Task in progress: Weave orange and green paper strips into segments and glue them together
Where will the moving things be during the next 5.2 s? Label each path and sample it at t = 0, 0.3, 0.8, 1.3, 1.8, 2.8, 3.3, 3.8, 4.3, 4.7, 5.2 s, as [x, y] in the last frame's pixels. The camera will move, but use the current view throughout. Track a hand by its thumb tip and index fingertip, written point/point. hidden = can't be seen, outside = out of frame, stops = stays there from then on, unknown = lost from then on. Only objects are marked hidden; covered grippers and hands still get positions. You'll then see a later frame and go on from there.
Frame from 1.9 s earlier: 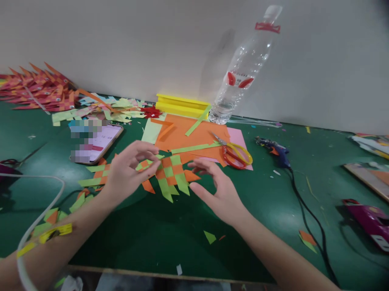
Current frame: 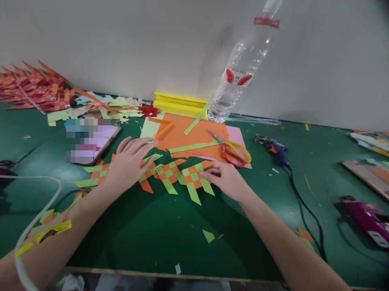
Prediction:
left hand: [153, 156]/[157, 148] [163, 170]/[168, 167] [166, 175]/[172, 176] [169, 181]/[178, 179] [169, 182]/[178, 180] [169, 181]/[180, 180] [169, 181]/[180, 177] [169, 181]/[180, 179] [170, 181]/[180, 180] [169, 180]/[180, 179] [141, 152]/[144, 147]
right hand: [199, 173]/[208, 177] [199, 173]/[209, 178] [198, 174]/[204, 159] [191, 189]/[183, 176] [190, 193]/[184, 183] [189, 195]/[184, 182] [189, 195]/[183, 182] [189, 195]/[183, 183] [189, 195]/[187, 188] [188, 197]/[185, 187] [194, 189]/[190, 177]

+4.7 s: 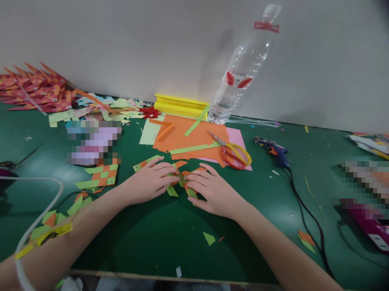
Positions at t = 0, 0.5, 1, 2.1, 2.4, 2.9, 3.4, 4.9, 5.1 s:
woven paper fish with orange lower fins: [105, 175] [107, 175] [109, 174] [123, 158] [128, 154] [133, 153] stops
blue hot glue gun: [275, 149] [275, 149] [275, 149] [275, 149] [275, 149] [275, 149] [275, 148] [224, 153] [223, 156]
left hand: [170, 182]/[180, 181] [142, 154]/[145, 148] [120, 157]/[113, 154] unknown
right hand: [189, 199]/[186, 189] [194, 191]/[191, 178] [200, 182]/[197, 174] [204, 177]/[201, 172] [203, 176]/[200, 172] [268, 147]/[284, 135] [274, 155]/[276, 155] [228, 165]/[232, 150] [231, 167]/[229, 152]

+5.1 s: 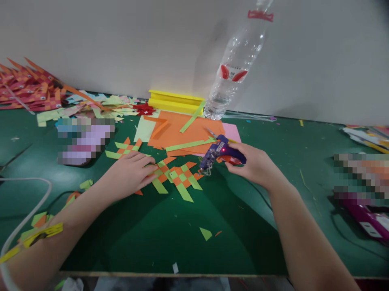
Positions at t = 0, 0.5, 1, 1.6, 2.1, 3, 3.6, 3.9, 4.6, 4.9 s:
joined pair of woven paper fish: [151, 171] [144, 172] [144, 173] [145, 173] [144, 173] [139, 173] [139, 173] [139, 173] [137, 170] [137, 169]
woven paper fish with green lower fins: [183, 177] [176, 174] [176, 175] [176, 175] [176, 175] [176, 174] [176, 174] [176, 174] [174, 172] [175, 175]
woven paper fish with orange lower fins: [127, 150] [127, 150] [127, 150] [127, 150] [127, 150] [123, 150] [123, 150] [114, 147] [175, 192] [194, 175]
blue hot glue gun: [218, 151] [210, 152] [209, 153] [210, 152] [220, 145] [272, 139] [262, 142] stops
left hand: [156, 175]/[155, 171] [153, 168]/[149, 168] [152, 167]/[150, 168] [154, 169]/[150, 170] [149, 164]/[146, 165] [132, 153]/[120, 149] [128, 153]/[120, 150] [117, 146]/[112, 151] [161, 193]/[166, 193] [163, 183]/[170, 178]
right hand: [227, 162]/[225, 147] [222, 162]/[216, 149] [221, 162]/[215, 150] [220, 162]/[216, 149] [229, 156]/[231, 142] [264, 145]/[277, 146] [261, 145]/[277, 140] [260, 144]/[274, 133] [182, 199]/[177, 192] [204, 177]/[197, 178]

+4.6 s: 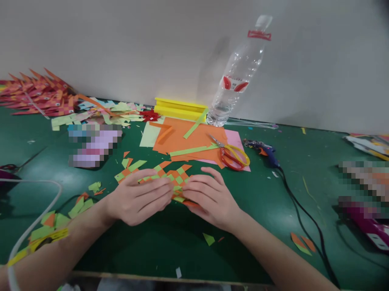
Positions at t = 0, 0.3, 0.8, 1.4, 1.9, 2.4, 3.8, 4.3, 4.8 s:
woven paper fish with orange lower fins: [181, 195] [198, 179] [204, 182] [205, 183] [205, 186] stops
left hand: [166, 196]/[171, 196] [168, 186]/[175, 182] [169, 183]/[171, 182] [172, 188]/[173, 184] stops
right hand: [187, 203]/[182, 195] [207, 182]/[200, 183] [212, 190]/[207, 189] [201, 196]/[196, 177] [200, 196]/[195, 189] [198, 199]/[194, 190] stops

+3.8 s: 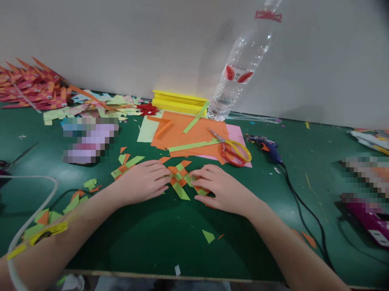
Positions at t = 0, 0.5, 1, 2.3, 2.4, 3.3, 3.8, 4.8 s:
joined pair of woven paper fish: [140, 171] [140, 172] [140, 172] [140, 171] [141, 171] [141, 174] [147, 174] [155, 162]
woven paper fish with green lower fins: [179, 175] [180, 176] [179, 176] [180, 175] [180, 175] [178, 175] [182, 176] [190, 174]
woven paper fish with orange lower fins: [203, 184] [203, 184] [203, 184] [202, 183] [202, 183] [204, 183] [209, 183] [215, 186]
left hand: [169, 186]/[172, 181] [169, 186]/[172, 181] [169, 186]/[172, 181] [169, 186]/[174, 180] [165, 179]/[169, 171] [130, 152]/[120, 162] [143, 161]/[137, 156] [145, 158]/[147, 147]
right hand: [196, 198]/[192, 188] [196, 198]/[192, 188] [196, 198]/[192, 188] [200, 185]/[196, 178] [205, 178]/[201, 176] [213, 167]/[210, 169] [214, 168]/[211, 170] [221, 163]/[218, 158]

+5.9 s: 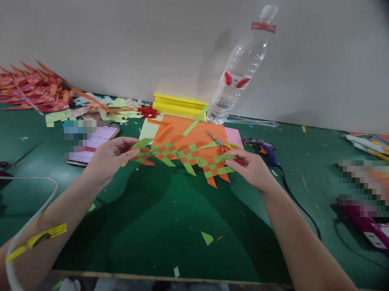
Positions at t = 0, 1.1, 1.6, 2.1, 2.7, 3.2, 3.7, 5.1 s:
joined pair of woven paper fish: [153, 152] [159, 165] stops
woven paper fish with green lower fins: [188, 155] [192, 168] [193, 168] [193, 168] [192, 167] stops
woven paper fish with orange lower fins: [212, 167] [217, 173] [217, 173] [217, 173] [218, 172] [218, 171] [213, 173] [216, 168]
left hand: [140, 151]/[140, 143] [158, 170]/[161, 170] [158, 171]/[162, 169] [159, 175]/[163, 169] [159, 176]/[162, 169] [160, 176]/[163, 168] [159, 173]/[162, 170] [159, 172]/[162, 169]
right hand: [225, 161]/[223, 159] [225, 160]/[223, 156] [225, 160]/[224, 156] [226, 159]/[225, 155] [185, 193]/[185, 180] [184, 191]/[183, 178] [202, 177]/[199, 172] [192, 182]/[192, 175]

